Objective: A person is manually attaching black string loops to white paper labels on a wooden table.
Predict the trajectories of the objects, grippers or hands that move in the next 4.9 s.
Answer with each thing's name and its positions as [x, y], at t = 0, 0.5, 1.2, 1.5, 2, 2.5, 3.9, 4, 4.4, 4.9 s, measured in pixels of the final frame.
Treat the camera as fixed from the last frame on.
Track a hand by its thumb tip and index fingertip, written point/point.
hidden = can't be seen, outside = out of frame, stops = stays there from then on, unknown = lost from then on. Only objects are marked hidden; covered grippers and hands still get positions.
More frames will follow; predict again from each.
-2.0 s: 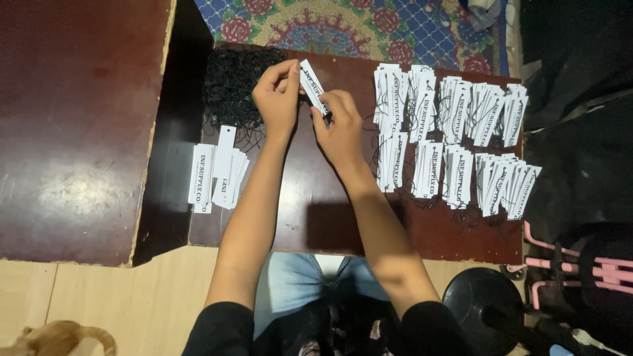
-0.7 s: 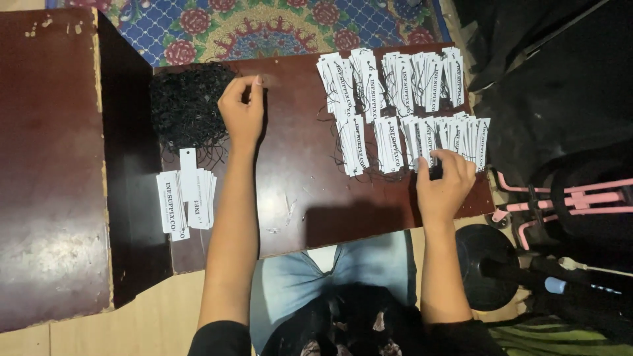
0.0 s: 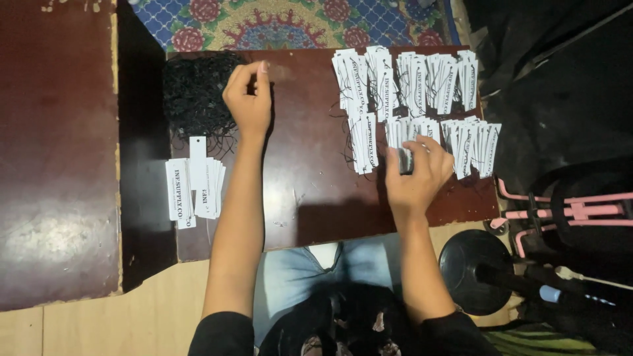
left hand: [261, 66]/[269, 70] [219, 64]/[231, 63] [228, 65]/[238, 65] [229, 64]/[239, 64] [229, 65]/[239, 63] [222, 63]/[232, 61] [248, 73]/[254, 78] [254, 73]/[258, 79] [273, 83]/[272, 97] [252, 75]/[255, 98]
right hand: [393, 149]/[401, 148] [385, 144]/[390, 138] [399, 159]/[403, 153] [390, 158]/[399, 155] [391, 157]/[399, 157] [383, 139]/[395, 142] [274, 108]/[280, 106] [275, 103]/[281, 102] [280, 92]/[282, 86] [289, 81]/[292, 75]

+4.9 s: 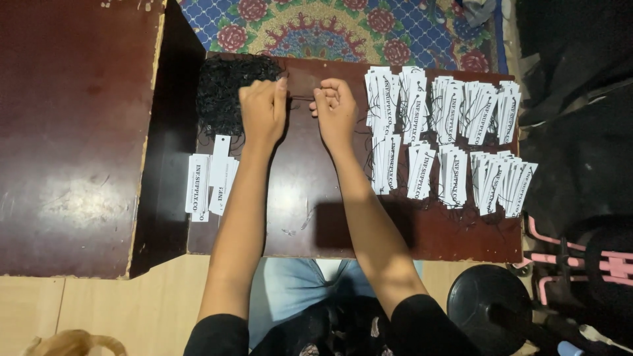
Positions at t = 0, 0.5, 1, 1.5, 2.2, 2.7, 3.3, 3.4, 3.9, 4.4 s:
white paper label: [220, 160] [220, 160] [220, 160] [220, 160] [220, 160] [220, 160] [220, 160] [220, 160] [218, 167] [294, 98]
left hand: [283, 82]/[283, 104] [276, 75]/[274, 92] [276, 75]/[276, 91] [276, 75]/[277, 92] [300, 85]/[312, 103] [265, 75]/[278, 73] [283, 79]/[291, 76] [290, 83]/[283, 86] [303, 93]/[307, 97] [308, 104]/[303, 103]
right hand: [319, 91]/[323, 85] [327, 96]/[322, 90] [323, 111]/[323, 104] [332, 91]/[330, 95] [307, 98]/[305, 95] [287, 136]/[295, 147] [269, 118]/[274, 119] [257, 119]/[262, 116] [223, 140]/[227, 147] [315, 94]/[314, 74]

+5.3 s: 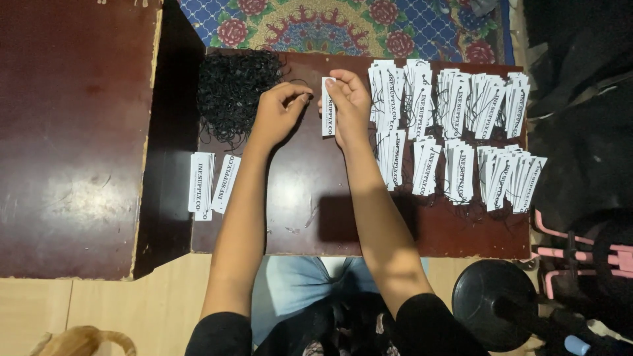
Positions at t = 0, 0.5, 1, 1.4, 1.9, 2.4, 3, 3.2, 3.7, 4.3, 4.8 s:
white paper label: [329, 107] [328, 107] [326, 108] [317, 102] [313, 95] [312, 96] [311, 101] [312, 98] [300, 83] [287, 79] [334, 75]
black string loop: [301, 85] [301, 85] [310, 94] [303, 94] [302, 99] [298, 111] [299, 111] [305, 104] [304, 87] [284, 103] hidden
left hand: [306, 97]/[312, 92] [306, 90]/[309, 99] [305, 91]/[310, 94] [305, 89]/[310, 87] [305, 88]/[309, 85] [302, 86]/[307, 84] [301, 90]/[310, 91] [302, 86]/[309, 94] [279, 74]/[287, 76] [265, 68]/[275, 70] [285, 75]/[298, 85]
right hand: [328, 81]/[332, 74] [326, 82]/[329, 73] [321, 87]/[323, 81] [307, 102]/[310, 80] [308, 95]/[309, 81] [308, 94]/[309, 80] [312, 90]/[312, 88] [314, 89]/[313, 89] [340, 82]/[341, 85] [295, 100]/[301, 95] [341, 103]/[344, 95]

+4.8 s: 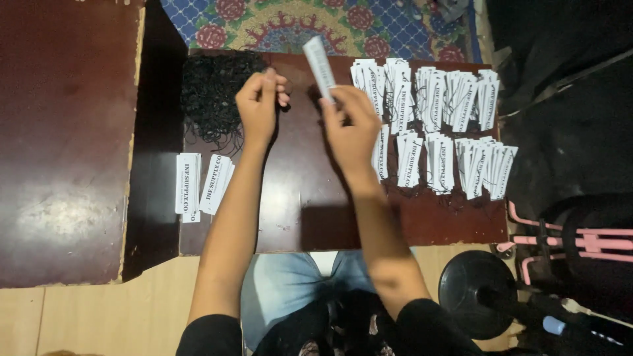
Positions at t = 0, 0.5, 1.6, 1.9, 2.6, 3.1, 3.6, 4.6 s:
white paper label: [320, 70] [480, 86] [486, 101] stops
black string loop: hidden hidden hidden [291, 93] [281, 87] [311, 113] [290, 130] [295, 105]
black string loop: hidden hidden hidden hidden [303, 191] [302, 204] stops
left hand: [270, 74]/[283, 83] [305, 89]/[303, 99] [285, 83]/[282, 97] [290, 81]/[295, 92] [269, 74]/[277, 80] [309, 104]/[315, 109] [275, 74]/[280, 71] [291, 87]/[292, 88]
right hand: [326, 98]/[329, 90] [474, 105]/[492, 94] [290, 98]/[290, 95] [297, 100]/[296, 104] [323, 187]/[323, 195] [318, 120]/[322, 126] [307, 164]/[310, 170] [221, 177]/[218, 165]

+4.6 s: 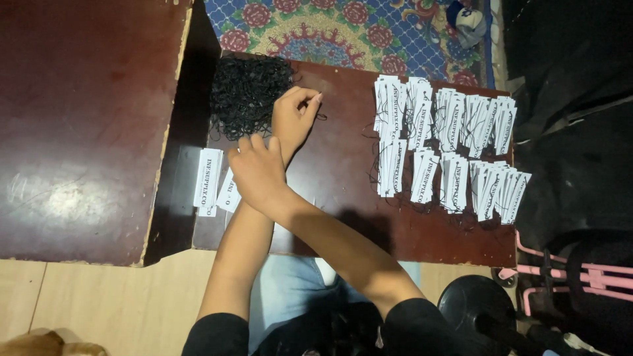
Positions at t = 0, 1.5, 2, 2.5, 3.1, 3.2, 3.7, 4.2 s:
white paper label: [229, 189] [314, 126] [344, 110] [339, 110] [346, 114] [346, 112] [334, 109] [319, 103]
black string loop: [320, 115] [317, 102] [327, 99] hidden hidden hidden hidden hidden
left hand: [319, 97]/[320, 98] [315, 90]/[317, 92] [329, 96]/[335, 90] [329, 98]/[335, 94] [339, 106]/[345, 103] [339, 106]/[347, 104] [318, 91]/[323, 97] [300, 83]/[305, 87]
right hand: [241, 176]/[241, 164] [304, 133]/[312, 122] [334, 110]/[346, 91] [336, 111]/[338, 91] [344, 105]/[343, 105] [347, 105]/[345, 105] [348, 118]/[342, 130] [332, 117]/[332, 118]

